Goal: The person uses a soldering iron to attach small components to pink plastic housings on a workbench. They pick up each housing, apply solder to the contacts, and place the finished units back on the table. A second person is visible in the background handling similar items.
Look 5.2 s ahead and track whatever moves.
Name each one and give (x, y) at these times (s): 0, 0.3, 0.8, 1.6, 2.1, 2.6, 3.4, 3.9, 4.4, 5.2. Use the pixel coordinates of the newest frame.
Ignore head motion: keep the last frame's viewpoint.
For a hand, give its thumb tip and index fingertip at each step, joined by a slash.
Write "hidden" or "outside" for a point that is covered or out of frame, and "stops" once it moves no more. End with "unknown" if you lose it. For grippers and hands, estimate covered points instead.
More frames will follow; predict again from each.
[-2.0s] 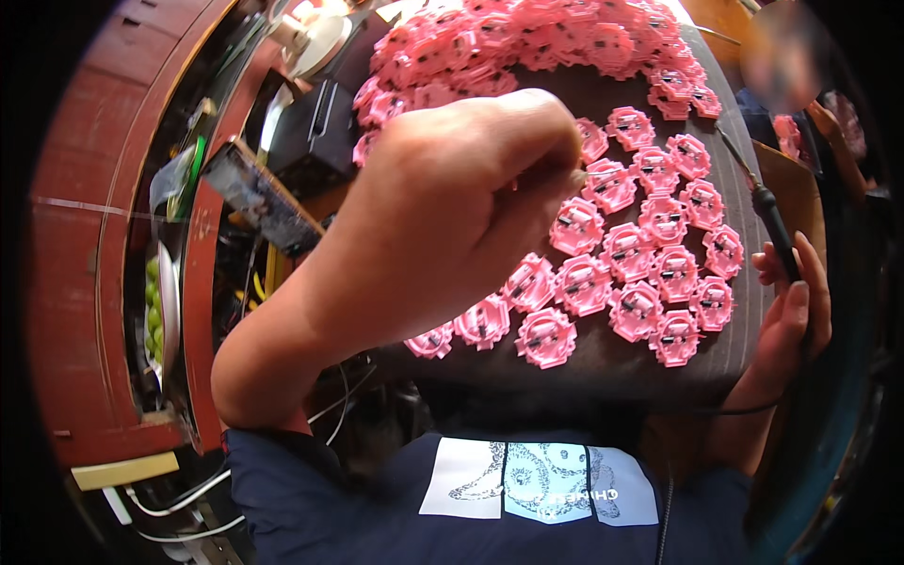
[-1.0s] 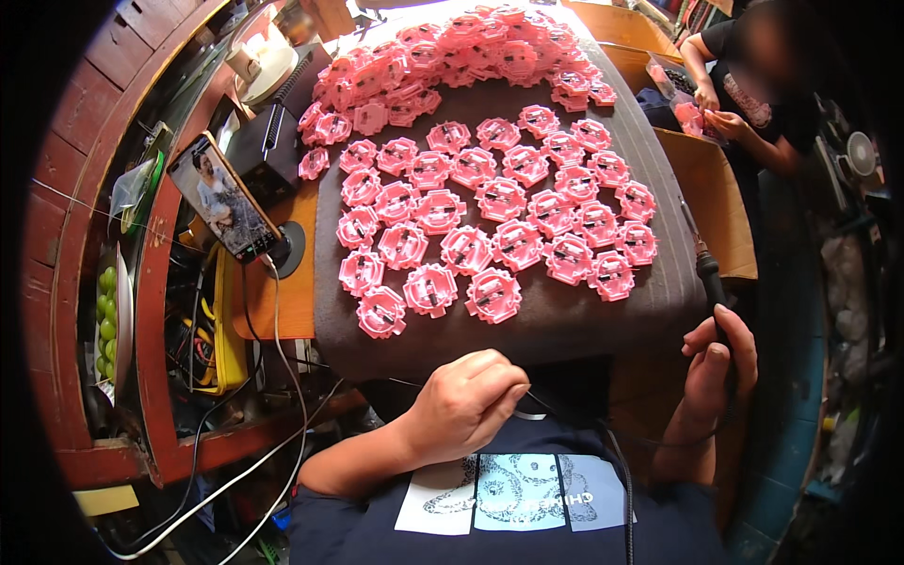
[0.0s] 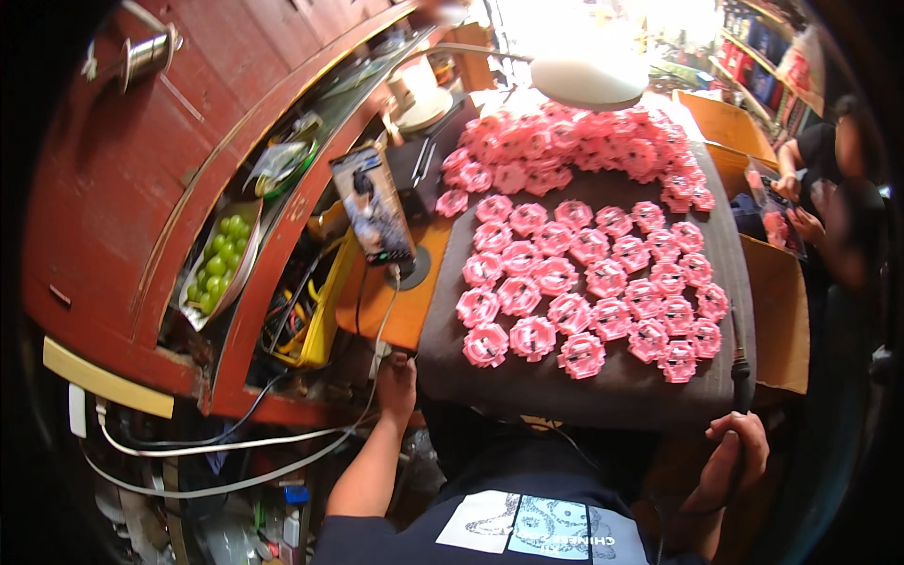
black soldering iron: (740, 376) (729, 386) (726, 355) (753, 332) (762, 327) (769, 323) (766, 326) (749, 302) (738, 301) (753, 328)
pink plastic housing: (703, 338) (703, 338) (703, 338) (703, 338) (703, 338) (703, 338) (703, 338) (703, 338) (702, 337) (717, 351)
thin solder wire: hidden hidden hidden hidden hidden hidden hidden (370, 206) (380, 214) (442, 223)
left hand: (411, 359)/(408, 361) (382, 357)/(384, 358) (396, 353)/(388, 343) (403, 384)/(399, 372) (422, 414)/(419, 413) (389, 250)/(375, 216) (417, 264)/(372, 228) (619, 421)/(634, 402) (684, 381)/(695, 354) (701, 398)/(717, 367)
right hand: (730, 433)/(733, 416) (713, 438)/(720, 426) (706, 408)/(718, 399) (736, 381)/(747, 358) (731, 357)/(735, 336) (747, 362)/(748, 345) (742, 360)/(746, 343) (717, 360)/(728, 335) (713, 355)/(721, 331) (717, 383)/(733, 364)

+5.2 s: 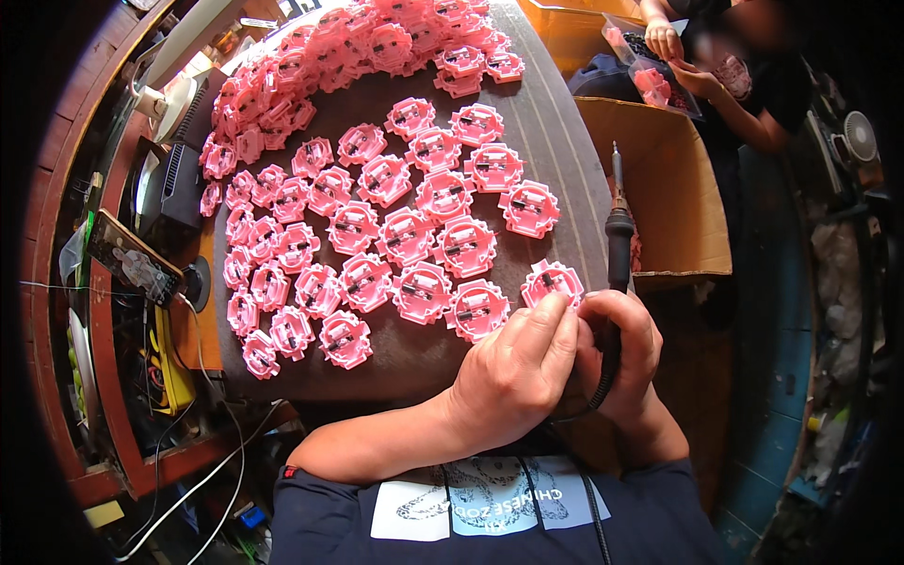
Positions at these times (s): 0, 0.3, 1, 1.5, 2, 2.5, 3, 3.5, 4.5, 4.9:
black soldering iron: (619, 234) (618, 237) (633, 263) (651, 286) (638, 375) (626, 379) (645, 362) (652, 332) (648, 337) (648, 339)
thin solder wire: (127, 291) (129, 292) (131, 296) (126, 300) (122, 301) (116, 300) (53, 300) hidden hidden hidden
left hand: (556, 344)/(567, 302) (555, 337)/(572, 310) (557, 330)/(567, 313) (548, 332)/(564, 312) (546, 328)/(564, 310) (545, 330)/(561, 312) (546, 335)/(560, 315) (558, 328)/(562, 306) stops
right hand: (576, 320)/(589, 299) (578, 326)/(591, 303) (573, 338)/(590, 328) (652, 408)/(663, 330) (657, 443)/(656, 393) (642, 430)/(645, 401) (659, 417)/(663, 383) (652, 403)/(663, 355) (637, 403)/(661, 359) (637, 401)/(658, 363)

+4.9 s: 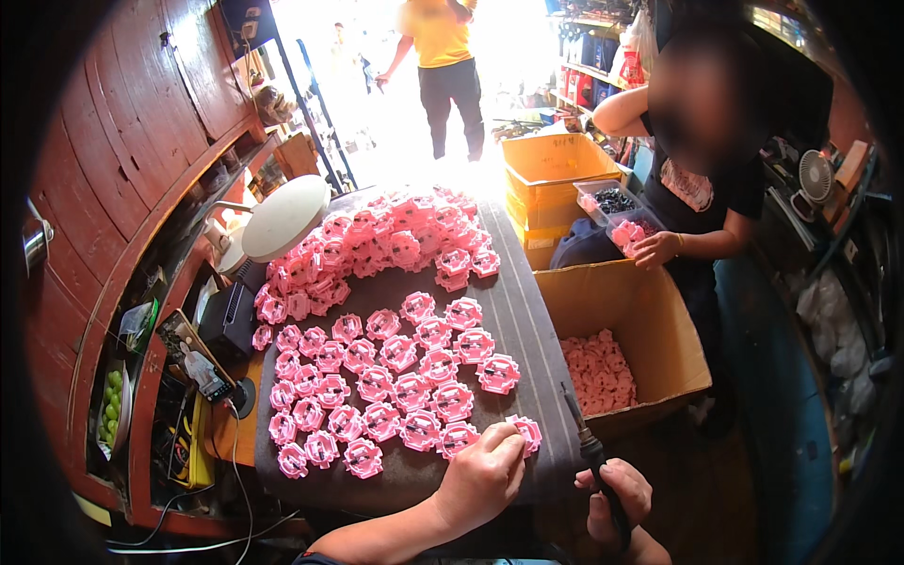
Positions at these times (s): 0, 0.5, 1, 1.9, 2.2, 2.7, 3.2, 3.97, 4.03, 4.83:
black soldering iron: (592, 452) (593, 447) (595, 441) (567, 388) (572, 369) (549, 402) (536, 401) (539, 419) (538, 420) (549, 494)
pink plastic housing: (521, 435) (517, 434) (521, 433) (515, 431) (525, 408) stops
pink plastic housing: (458, 441) (458, 441) (458, 441) (458, 441) (463, 440) (497, 438) stops
thin solder wire: hidden hidden hidden (175, 358) (164, 359) (172, 364) (179, 368) (187, 372) stops
left hand: (521, 456)/(525, 442) (517, 453)/(519, 443) (516, 458)/(520, 446) (488, 463)/(492, 448) (475, 465)/(471, 449) (487, 465)/(498, 447) (496, 468)/(505, 446) (491, 463)/(496, 447) stops
right hand: (589, 500)/(603, 468) (585, 499)/(601, 465) (586, 494)/(595, 471) (516, 463)/(535, 430) (536, 433)/(541, 401) (522, 459)/(514, 443) (511, 459)/(505, 445) (499, 471)/(504, 458) (497, 473)/(504, 457) (565, 523)/(562, 509)

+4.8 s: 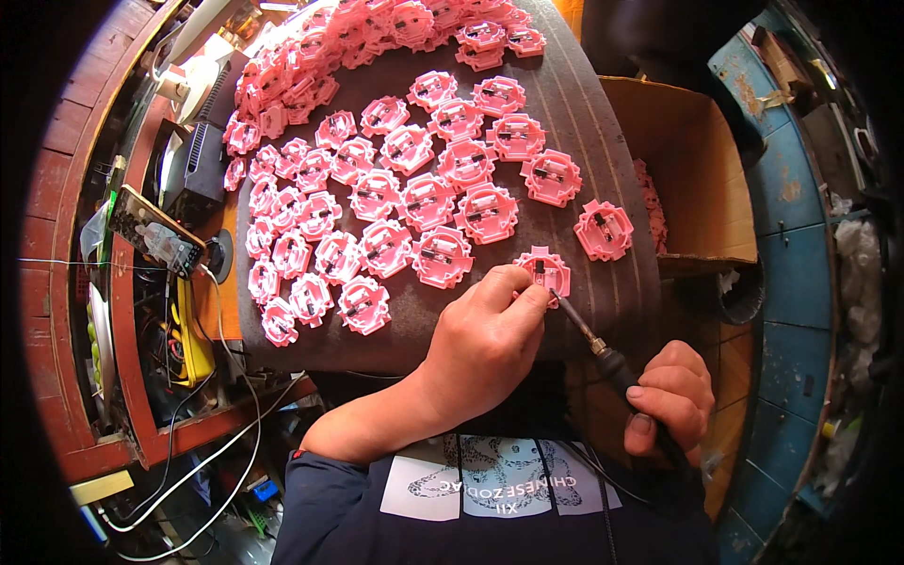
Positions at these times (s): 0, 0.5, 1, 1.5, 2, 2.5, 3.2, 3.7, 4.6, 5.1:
black soldering iron: (613, 366) (610, 364) (631, 357) (623, 264) (594, 229) (600, 221) (625, 200) (620, 255) (604, 233) (606, 266)
pink plastic housing: (541, 275) (541, 274) (542, 275) (542, 276) (542, 275) (546, 274) (576, 257) (579, 231) stops
pink plastic housing: (551, 177) (551, 177) (551, 177) (551, 177) (551, 177) (551, 177) (569, 174) (524, 277) stops
thin solder wire: (127, 266) (129, 265) (131, 266) (124, 267) (130, 266) (130, 262) (97, 264) (111, 267) (123, 269) (124, 266)
left hand: (532, 309)/(546, 294) (532, 308)/(544, 295) (531, 309)/(545, 293) (537, 310)/(542, 296) (537, 313)/(549, 291) (540, 311)/(550, 287) (555, 203)/(554, 192) (503, 318)/(516, 293) (530, 312)/(540, 287) (525, 308)/(531, 289)
right hand: (626, 408)/(632, 393) (625, 406)/(630, 389) (634, 410)/(651, 382) (583, 331)/(592, 309) (545, 318)/(563, 273) (547, 312)/(565, 267) (571, 285)/(596, 234) (551, 321)/(571, 303) (548, 306)/(567, 285) (542, 331)/(551, 315)

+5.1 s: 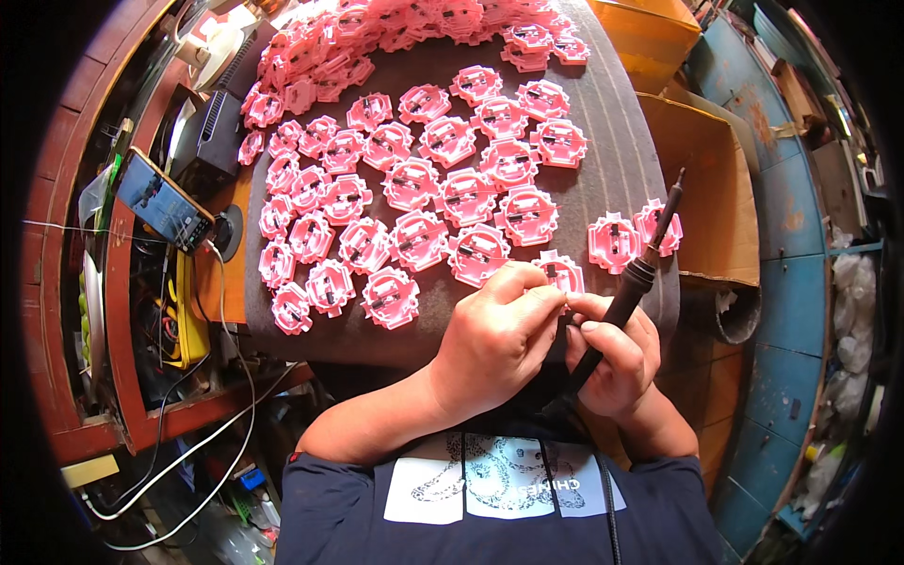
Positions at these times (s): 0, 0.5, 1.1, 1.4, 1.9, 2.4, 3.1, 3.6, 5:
black soldering iron: (637, 280) (645, 280) (631, 362) (624, 368) (623, 370) (640, 358) (629, 360) (620, 369) (661, 299)
right hand: (567, 336)/(585, 323) (578, 345)/(603, 330) (644, 423)/(635, 384) (634, 413)/(628, 388) (632, 412)/(628, 390) (645, 418)/(643, 380) (632, 405)/(635, 381) (623, 406)/(624, 389) (606, 347)/(630, 334)

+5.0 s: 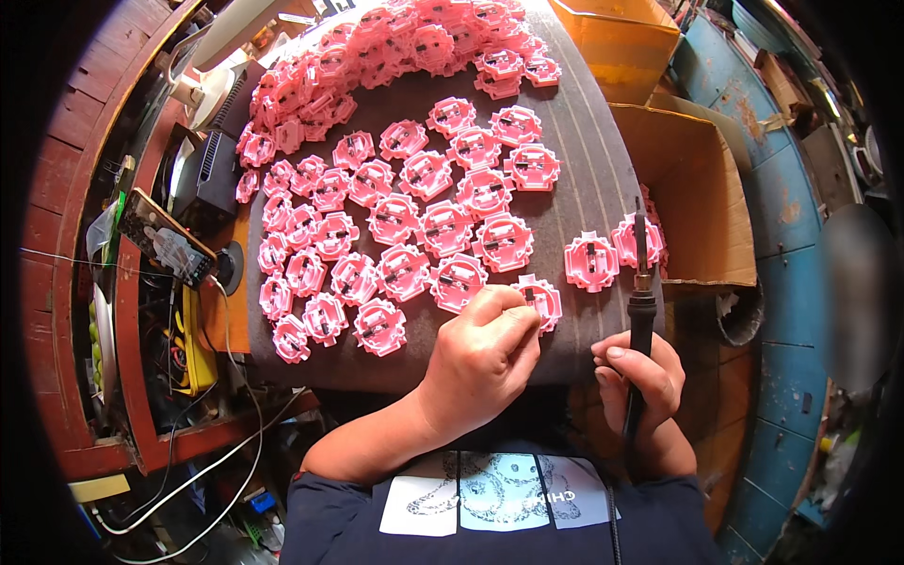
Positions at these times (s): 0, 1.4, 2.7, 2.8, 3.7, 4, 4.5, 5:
black soldering iron: (641, 312) (587, 258) (563, 289) (559, 286) (579, 318) (563, 311) (582, 331) (569, 391)
pink plastic housing: (458, 281) (458, 281) (493, 317) stops
left hand: (536, 332)/(536, 322) (539, 328)/(544, 315) (502, 360)/(508, 337) (498, 360)/(507, 336) (501, 340)/(504, 323) (501, 338)/(500, 323) stops
right hand: (591, 364)/(610, 350) (541, 337)/(552, 293) (527, 355)/(518, 324) (528, 356)/(519, 326) (518, 367)/(516, 357) (513, 366)/(510, 348) (575, 434)/(588, 358) (575, 421)/(576, 404)

